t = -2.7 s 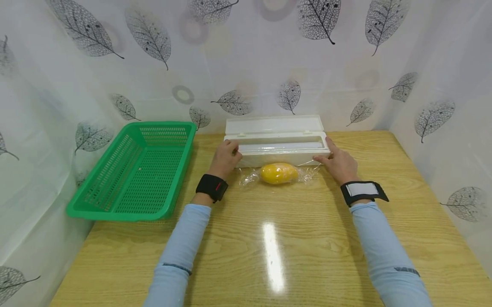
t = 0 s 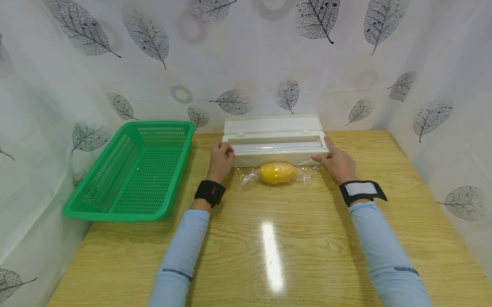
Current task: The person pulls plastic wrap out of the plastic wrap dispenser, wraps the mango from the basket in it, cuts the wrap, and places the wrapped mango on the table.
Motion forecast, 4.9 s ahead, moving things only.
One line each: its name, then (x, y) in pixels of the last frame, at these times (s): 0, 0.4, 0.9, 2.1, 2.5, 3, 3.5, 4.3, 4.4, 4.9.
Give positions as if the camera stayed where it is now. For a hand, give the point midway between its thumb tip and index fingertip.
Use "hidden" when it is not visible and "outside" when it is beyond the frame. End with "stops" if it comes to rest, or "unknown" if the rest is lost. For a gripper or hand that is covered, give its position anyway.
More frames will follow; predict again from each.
left hand: (231, 152) (231, 150) (270, 168) (278, 177) (280, 177) (278, 174) (277, 174) (277, 169) (276, 169) (273, 157)
right hand: (320, 146) (320, 146) (320, 145) (319, 149) (324, 148) (304, 162) (285, 174) (282, 173) stops

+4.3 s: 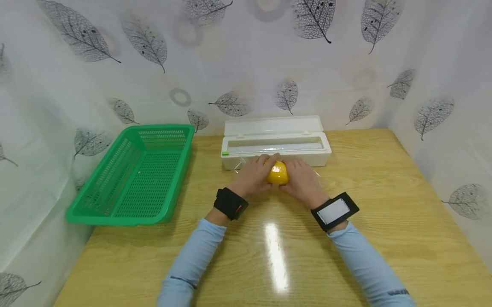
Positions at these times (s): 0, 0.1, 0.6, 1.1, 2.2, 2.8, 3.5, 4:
yellow mango in plastic wrap: (278, 173) (278, 172) (275, 170) (272, 166) (271, 165) (280, 163) stops
left hand: (276, 170) (275, 169) (272, 158) (259, 149) (257, 152) (268, 151) stops
right hand: (282, 174) (281, 174) (278, 174) (275, 171) (280, 153) (294, 145) (296, 151) (294, 150)

